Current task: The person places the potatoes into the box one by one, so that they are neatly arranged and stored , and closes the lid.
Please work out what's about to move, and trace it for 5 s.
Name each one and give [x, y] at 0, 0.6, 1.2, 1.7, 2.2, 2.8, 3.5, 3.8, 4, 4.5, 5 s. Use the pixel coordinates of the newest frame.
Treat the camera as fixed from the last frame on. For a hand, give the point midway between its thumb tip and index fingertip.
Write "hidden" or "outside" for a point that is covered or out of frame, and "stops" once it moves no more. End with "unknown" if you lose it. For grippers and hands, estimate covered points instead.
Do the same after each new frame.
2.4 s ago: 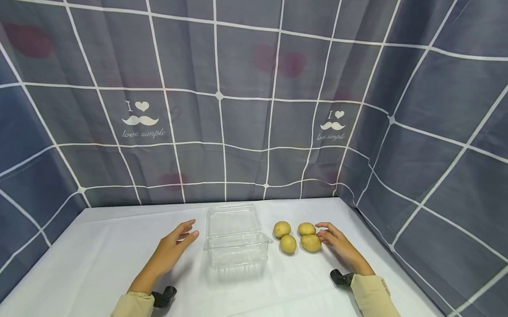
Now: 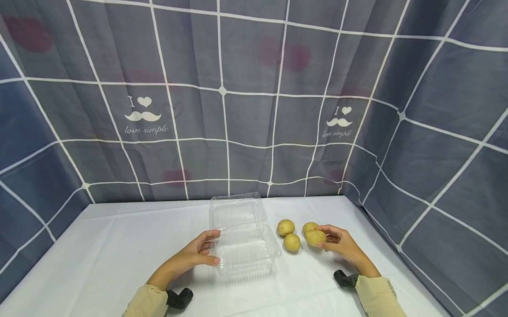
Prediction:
large oblong yellow potato: [315, 238] [308, 234] [298, 235] [290, 235] [282, 234] [273, 234] [262, 236] [258, 239] [253, 241] [246, 243] [238, 250]
right hand: [317, 238] [309, 236] [300, 236] [291, 236] [283, 236] [274, 237] [263, 239] [259, 241] [254, 243] [246, 247] [238, 253]

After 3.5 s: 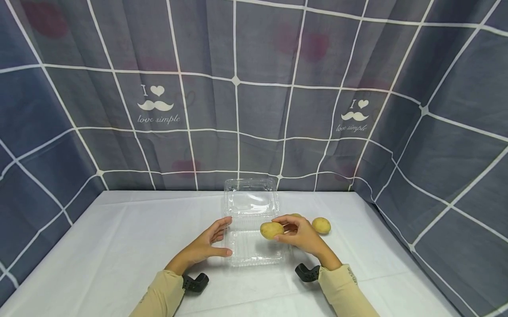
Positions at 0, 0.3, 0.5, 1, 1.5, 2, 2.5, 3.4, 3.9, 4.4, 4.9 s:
large oblong yellow potato: [271, 230] [267, 233] [263, 234] [255, 237] [247, 243] [241, 249] stops
right hand: [273, 233] [268, 235] [264, 236] [255, 240] [247, 245] [240, 253] [239, 255] [248, 243] [258, 232] [275, 221] [294, 211]

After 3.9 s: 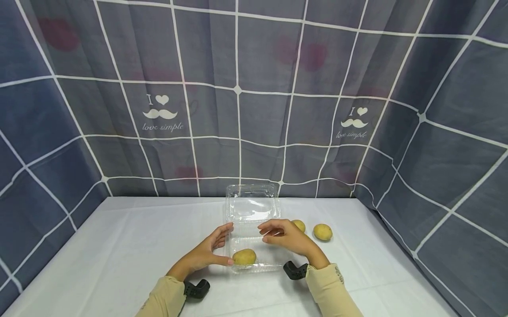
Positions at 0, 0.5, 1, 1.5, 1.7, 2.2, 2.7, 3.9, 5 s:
oval yellow potato: [322, 232] [322, 232] [322, 232] [322, 232] [322, 232] [322, 232] [322, 232] [322, 230] [311, 223]
right hand: [259, 237] [276, 226] [295, 216] [313, 213] [318, 213] [324, 220] [322, 230] [322, 229] [310, 224]

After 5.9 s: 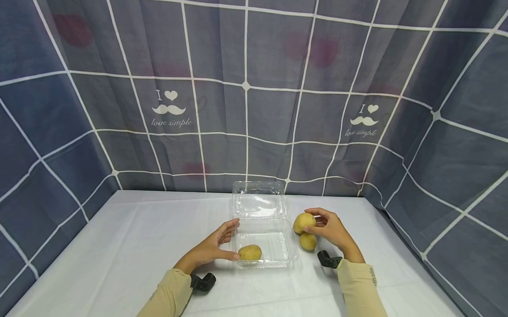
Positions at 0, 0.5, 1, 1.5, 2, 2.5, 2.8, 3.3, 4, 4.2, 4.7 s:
oval yellow potato: [306, 221] [300, 221] [292, 222] [284, 224] [276, 226] [268, 227] [265, 226] [262, 227] [256, 228] [255, 230] [251, 232]
right hand: [304, 221] [298, 222] [290, 224] [282, 226] [273, 229] [265, 229] [263, 228] [260, 227] [255, 230] [253, 231] [249, 234]

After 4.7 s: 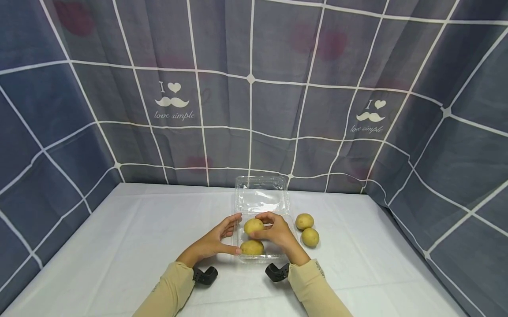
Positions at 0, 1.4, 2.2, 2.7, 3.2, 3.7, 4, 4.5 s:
right hand: [252, 229] [247, 233] [248, 232] [253, 230] [260, 228] [272, 229] [277, 230] [284, 230]

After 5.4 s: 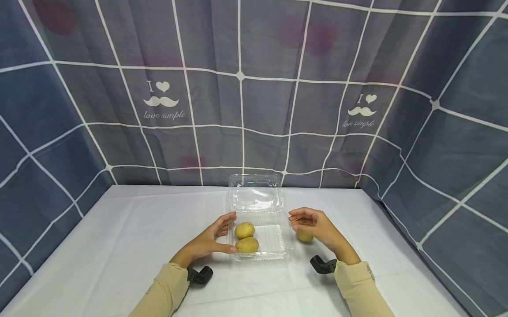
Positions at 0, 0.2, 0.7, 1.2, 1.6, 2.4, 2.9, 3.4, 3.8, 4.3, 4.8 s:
small round yellow potato: [305, 236] [305, 236] [305, 236] [305, 236] [305, 233] [305, 233] [306, 234] [306, 231] [304, 230] [298, 228] [291, 230]
right hand: [291, 223] [295, 221] [305, 218] [307, 225] [306, 230] [304, 234] [306, 235] [307, 233] [305, 231] [298, 229] [290, 231]

